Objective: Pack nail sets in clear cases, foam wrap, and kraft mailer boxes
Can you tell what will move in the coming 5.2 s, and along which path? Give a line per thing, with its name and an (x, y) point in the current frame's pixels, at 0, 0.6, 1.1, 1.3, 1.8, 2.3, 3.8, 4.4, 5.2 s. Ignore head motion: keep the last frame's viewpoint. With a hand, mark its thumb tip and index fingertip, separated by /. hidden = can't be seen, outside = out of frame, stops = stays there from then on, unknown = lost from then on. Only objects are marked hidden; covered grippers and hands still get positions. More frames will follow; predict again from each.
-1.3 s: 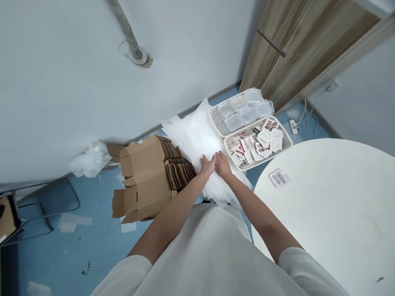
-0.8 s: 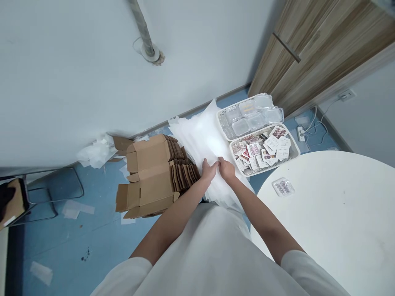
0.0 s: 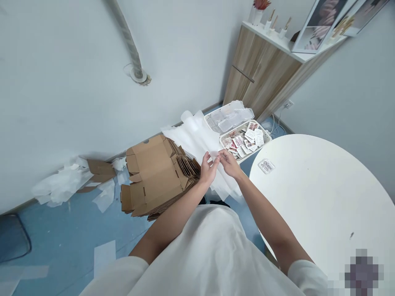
white foam wrap sheet: (205, 146) (215, 186) (263, 191) (293, 203) (311, 226) (299, 219) stops
clear case with nail set: (266, 166) (266, 166) (266, 166) (266, 166) (266, 166) (266, 166) (271, 165) (296, 196) (313, 237)
left hand: (218, 159)/(209, 152) (203, 171)/(213, 169) (243, 194)/(239, 175) (262, 204)/(258, 184) (278, 212)/(275, 200) (275, 210)/(274, 200) (261, 166)/(260, 158) (276, 191)/(278, 187) (284, 224)/(287, 220)
right hand: (219, 156)/(216, 156) (230, 166)/(214, 172) (282, 187)/(293, 181) (318, 216)/(319, 210) (328, 235)/(335, 227) (297, 235)/(307, 227) (270, 181)/(274, 175) (286, 209)/(290, 200) (295, 246)/(297, 232)

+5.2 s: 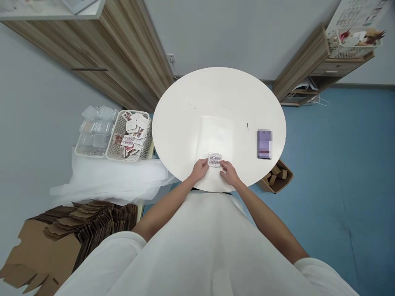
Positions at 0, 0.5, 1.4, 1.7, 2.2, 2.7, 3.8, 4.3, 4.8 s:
clear case with nail set: (215, 160) (213, 162) (213, 162) (213, 162) (213, 162) (213, 162) (211, 168) hidden hidden
left hand: (207, 166)/(209, 160) (207, 182)/(207, 172) (205, 180)/(204, 176) (203, 176)/(204, 176) (197, 170)/(198, 170) (195, 165)/(196, 166) (207, 173)/(211, 166) (210, 166)/(211, 164) (202, 158)/(202, 160)
right hand: (222, 172)/(218, 161) (218, 182)/(218, 177) (219, 178)/(219, 178) (219, 181)/(220, 177) (227, 174)/(226, 174) (226, 166)/(226, 167) (217, 175)/(217, 168) (219, 167)/(220, 167) (222, 157)/(221, 158)

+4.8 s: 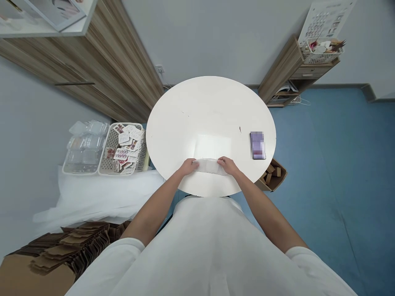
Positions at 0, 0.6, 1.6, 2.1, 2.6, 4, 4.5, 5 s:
left hand: (199, 165)/(199, 166) (197, 164)/(194, 159) (203, 172)/(203, 167) (194, 165)/(193, 167) (209, 176)/(212, 165) (205, 183)/(209, 175) (199, 166)/(190, 164) (202, 168)/(200, 167)
right hand: (219, 162)/(218, 163) (227, 165)/(226, 159) (218, 169)/(215, 165) (224, 160)/(224, 155) unknown

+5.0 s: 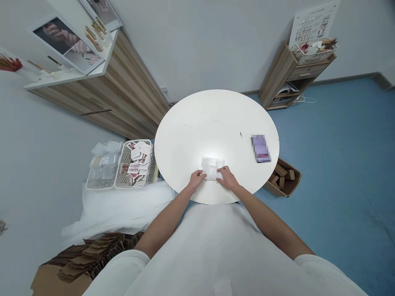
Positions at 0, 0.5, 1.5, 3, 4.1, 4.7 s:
white foam wrap sheet: (212, 169) (214, 169) (213, 169) (214, 171) (175, 163) (164, 156)
left hand: (206, 175)/(205, 175) (218, 180)/(219, 181) (219, 182)/(217, 173) (209, 175)/(205, 173) (173, 170)/(171, 167) (165, 166)/(161, 159)
right hand: (218, 180)/(217, 172) (220, 179)/(218, 175) (223, 186)/(217, 179) (221, 174)/(223, 172) (181, 169)/(182, 162) (168, 162)/(171, 156)

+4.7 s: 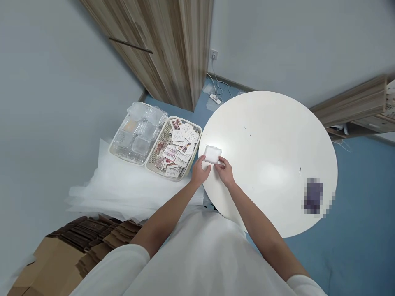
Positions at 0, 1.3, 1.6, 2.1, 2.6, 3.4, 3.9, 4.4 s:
kraft cardboard mailer box: (52, 271) (52, 271) (52, 271) (52, 271) (78, 273) outside outside (91, 273)
left hand: (209, 166)/(206, 156) (204, 248)/(197, 231) (156, 295)/(145, 271) outside outside outside outside outside
right hand: (217, 166)/(219, 157) (225, 208)/(221, 203) (197, 228)/(194, 219) (101, 281)/(83, 278) (95, 287)/(97, 273) outside outside outside

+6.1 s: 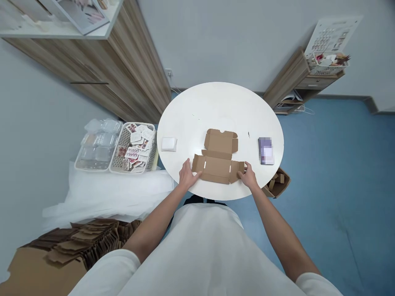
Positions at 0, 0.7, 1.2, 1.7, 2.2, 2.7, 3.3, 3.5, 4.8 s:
left hand: (201, 172)/(190, 159) (205, 178)/(212, 171) (211, 179)/(214, 165) (212, 181)/(213, 159) (211, 184)/(202, 158) (195, 174)/(192, 168) (200, 173)/(199, 171) (198, 174)/(197, 171) (212, 181)/(205, 156)
right hand: (240, 172)/(245, 162) (235, 146)/(237, 144) (234, 149)/(233, 149) (233, 156)/(234, 149) (225, 181)/(222, 159) (221, 181)/(220, 160) (220, 184)/(217, 163) (220, 186)/(216, 164) (242, 170)/(244, 165)

